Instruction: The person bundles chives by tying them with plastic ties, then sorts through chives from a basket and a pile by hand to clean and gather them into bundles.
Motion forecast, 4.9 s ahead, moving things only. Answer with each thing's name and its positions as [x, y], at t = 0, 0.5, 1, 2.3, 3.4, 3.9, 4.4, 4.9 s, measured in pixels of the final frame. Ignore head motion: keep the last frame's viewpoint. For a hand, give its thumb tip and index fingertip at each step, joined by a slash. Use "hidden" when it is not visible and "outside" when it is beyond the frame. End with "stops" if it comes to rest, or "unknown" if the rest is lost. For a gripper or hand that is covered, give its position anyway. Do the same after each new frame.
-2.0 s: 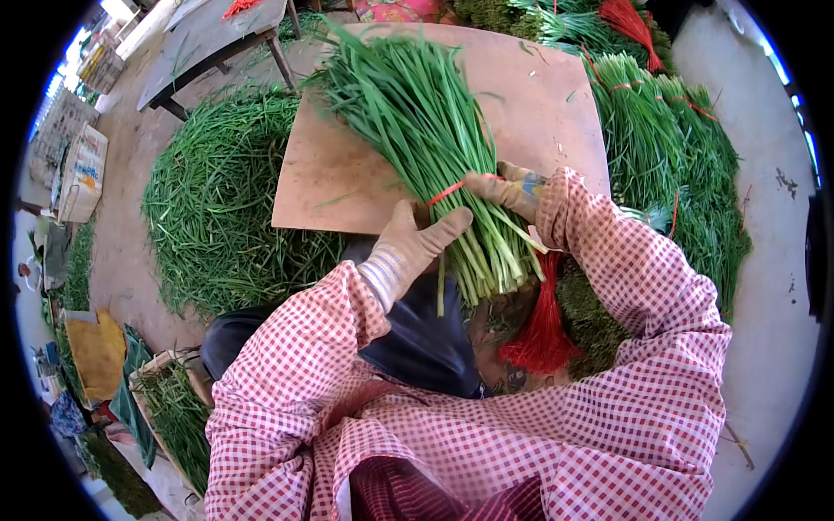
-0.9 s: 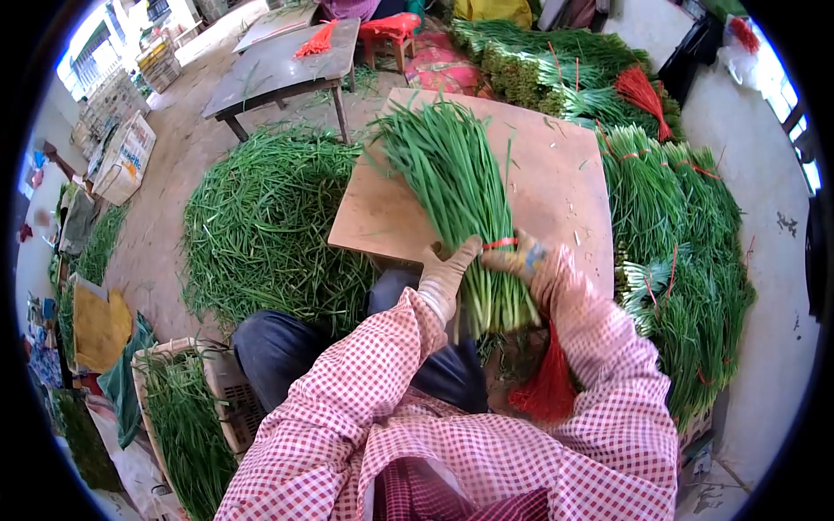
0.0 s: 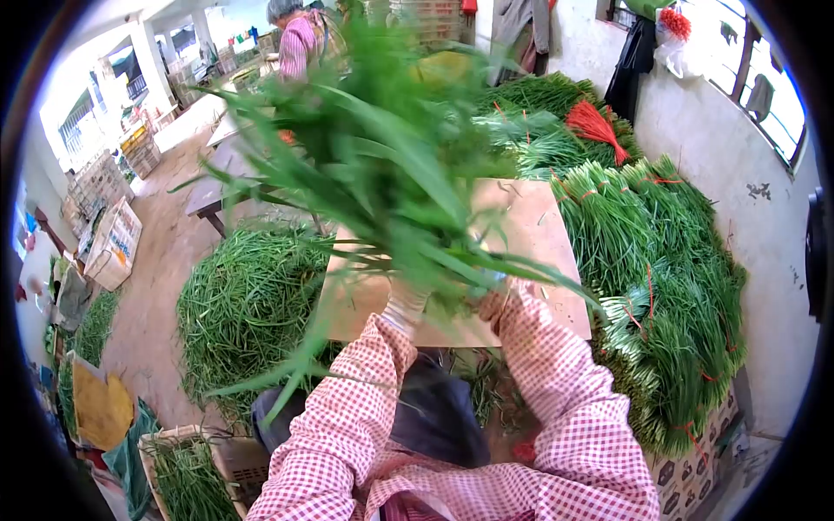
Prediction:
chive bundle tied with a red tie: [397, 182] [383, 293] [388, 288] [323, 294] [294, 415] [278, 397] [304, 421] [289, 407]
few loose chive stalks: hidden hidden hidden hidden hidden hidden [289, 331] [580, 145]
left hand: [441, 267]/[434, 244] [463, 386]/[466, 352] [447, 316]/[448, 260] [332, 266]/[340, 231] [281, 423]/[298, 380] [259, 395]/[277, 346] [279, 417]/[313, 372] [265, 387]/[278, 363]
right hand: [432, 273]/[435, 222] [458, 304]/[439, 257] [460, 337]/[457, 328] [474, 328]/[463, 318] [342, 193]/[350, 193] [252, 350]/[257, 321] [277, 346]/[286, 333] [503, 141]/[503, 134]

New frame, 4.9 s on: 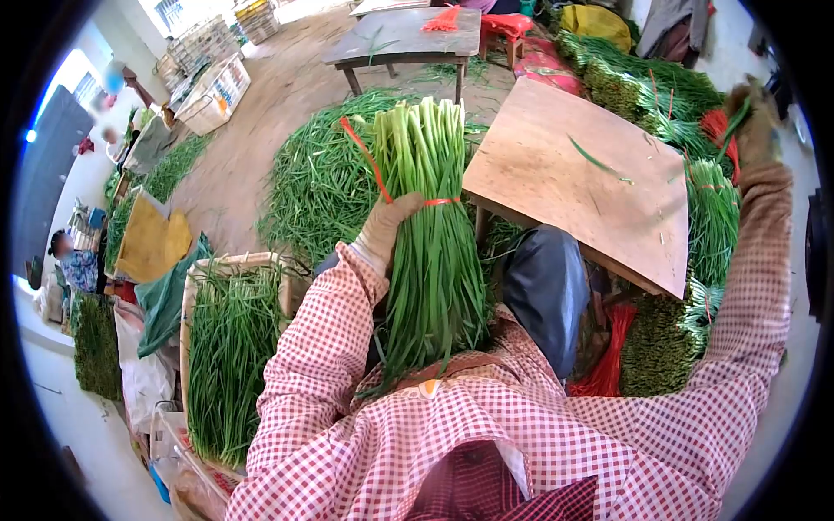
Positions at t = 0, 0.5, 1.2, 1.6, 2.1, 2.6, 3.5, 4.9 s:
chive bundle tied with a red tie: [430, 234] [444, 231] [437, 224] [405, 194] [428, 199] [456, 228] [438, 231] [389, 231]
few loose chive stalks: [736, 120] [494, 175] [546, 198] [492, 309] [464, 282] [514, 208] [567, 99] [469, 216]
left hand: [420, 202]/[435, 188] [443, 201]/[441, 167] [407, 183]/[434, 175] [380, 148]/[401, 148] [412, 171]/[423, 155] [451, 212]/[449, 172] [428, 215]/[429, 186] [342, 205]/[378, 174]
right hand: [690, 87]/[686, 84] [469, 164]/[464, 155] [534, 194]/[537, 165] [475, 305]/[484, 297] [451, 297]/[453, 290] [473, 182]/[492, 170] [575, 54]/[571, 44] [444, 206]/[442, 197]

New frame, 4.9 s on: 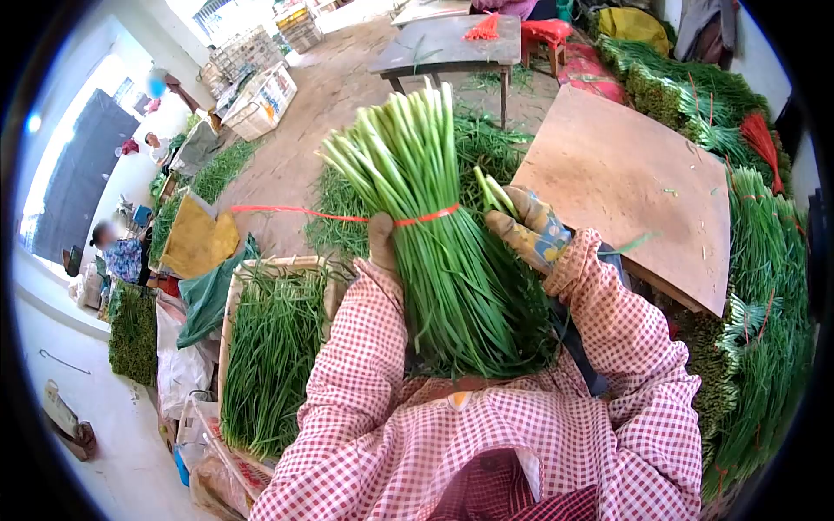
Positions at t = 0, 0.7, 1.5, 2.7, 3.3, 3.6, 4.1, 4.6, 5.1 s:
chive bundle tied with a red tie: [433, 241] [493, 245] [517, 270] [399, 289] [366, 300] [366, 300] [366, 302] [368, 298] [386, 291]
few loose chive stalks: [511, 228] [552, 152] [539, 177] [493, 206] [526, 160] [481, 207] [487, 159] [507, 205] [479, 237]
left hand: [386, 215]/[423, 185] [508, 218]/[463, 186] [535, 249]/[501, 208] [410, 278]/[398, 249] [381, 309]/[343, 259] [381, 313]/[337, 262] [380, 312]/[348, 264] [378, 300]/[354, 260] [392, 310]/[359, 249]
right hand: [487, 218]/[485, 208] [524, 178]/[536, 133] [538, 187]/[537, 165] [465, 211]/[465, 200] [536, 71]/[522, 90] [457, 171]/[455, 171] [491, 98]/[474, 110] [487, 161]/[489, 157] [472, 244]/[479, 230]

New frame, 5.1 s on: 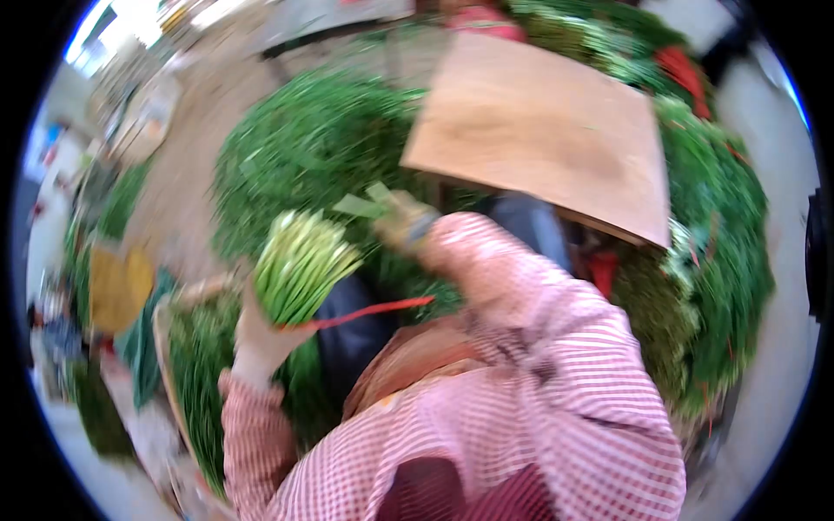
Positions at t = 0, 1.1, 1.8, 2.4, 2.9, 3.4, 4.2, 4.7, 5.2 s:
chive bundle tied with a red tie: [297, 306] [316, 282] [383, 211] [709, 304] [709, 252] [733, 306] [683, 285] [621, 222] [574, 250]
few loose chive stalks: [384, 215] [422, 278] hidden hidden hidden hidden hidden hidden hidden
left hand: [310, 325]/[256, 267] [324, 305]/[291, 240] [395, 246]/[359, 102] [623, 308]/[703, 247] [622, 233]/[642, 203] [518, 215]/[531, 206] [641, 286]/[632, 276] [538, 282]/[537, 225] [389, 258]/[385, 251]
right hand: [377, 225]/[382, 207] [440, 286]/[433, 283] [461, 308]/[470, 217] [696, 332]/[706, 287] [730, 286]/[722, 247] [752, 345]/[750, 313] [718, 334]/[712, 298] [666, 262]/[648, 215] [620, 290]/[611, 250]

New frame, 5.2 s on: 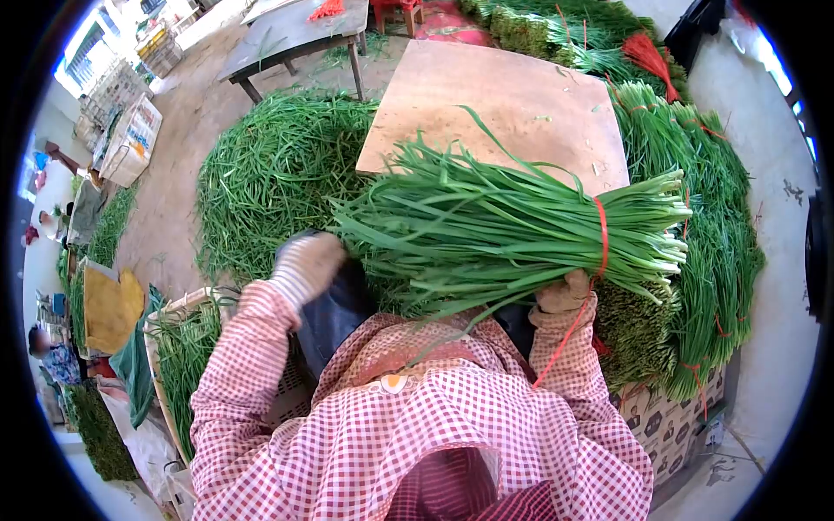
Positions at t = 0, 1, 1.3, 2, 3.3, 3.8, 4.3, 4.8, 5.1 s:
chive bundle tied with a red tie: [521, 234] [575, 262] [607, 333] hidden hidden hidden hidden hidden hidden
single red plastic tie: hidden hidden hidden hidden hidden hidden [509, 109] [460, 98] [424, 176]
left hand: [342, 255]/[340, 249] [345, 201]/[358, 215] [373, 230]/[365, 224] [363, 244]/[371, 228] [389, 298]/[388, 288] [405, 308]/[400, 296] [394, 306]/[381, 300] [364, 329]/[353, 323] [379, 322]/[372, 321]
right hand: [573, 271]/[561, 231] [598, 295]/[578, 256] [628, 367]/[623, 333] [513, 376]/[514, 370] unknown

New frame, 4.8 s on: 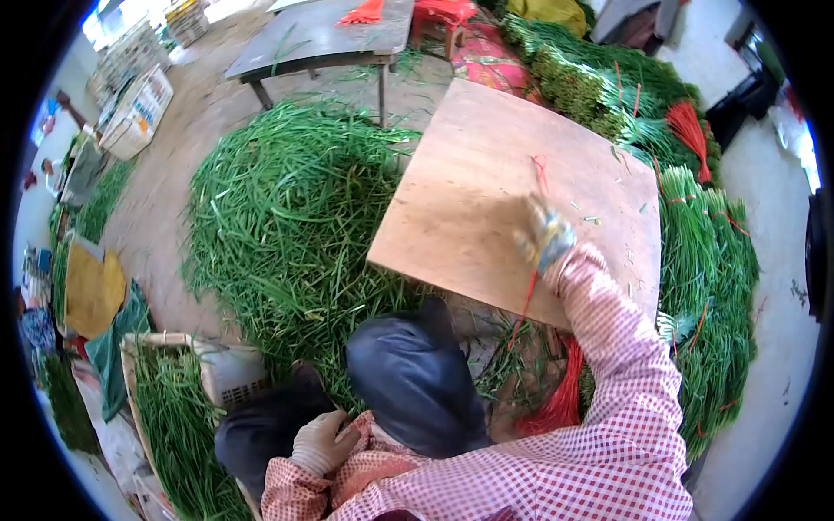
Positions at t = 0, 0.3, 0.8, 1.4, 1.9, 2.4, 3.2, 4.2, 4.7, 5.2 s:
single red plastic tie: [538, 254] [467, 363] [467, 363] hidden hidden hidden hidden hidden hidden hidden
small handful of chives: hidden hidden [210, 477] [210, 477] [208, 487] [219, 500] [218, 509] [215, 515] stops
thick handful of chives: hidden hidden [179, 446] [179, 446] [179, 446] [179, 446] [180, 454] [180, 446] [200, 472] [200, 465]
left hand: [358, 431]/[346, 417] [378, 442]/[369, 435] [278, 516]/[271, 512] [256, 517]/[262, 520] [254, 520]/outside [204, 520]/[219, 517] [210, 520]/[216, 518] outside outside [196, 516]/[200, 514]
right hand: [518, 232]/[531, 196] [531, 204]/[534, 170] [260, 404]/[255, 384] [178, 469]/[178, 467] [210, 497]/[194, 489] [220, 503]/[210, 504] [193, 491]/[170, 489] [188, 488]/[170, 482] [199, 485]/[179, 491] [176, 507]/[165, 512]

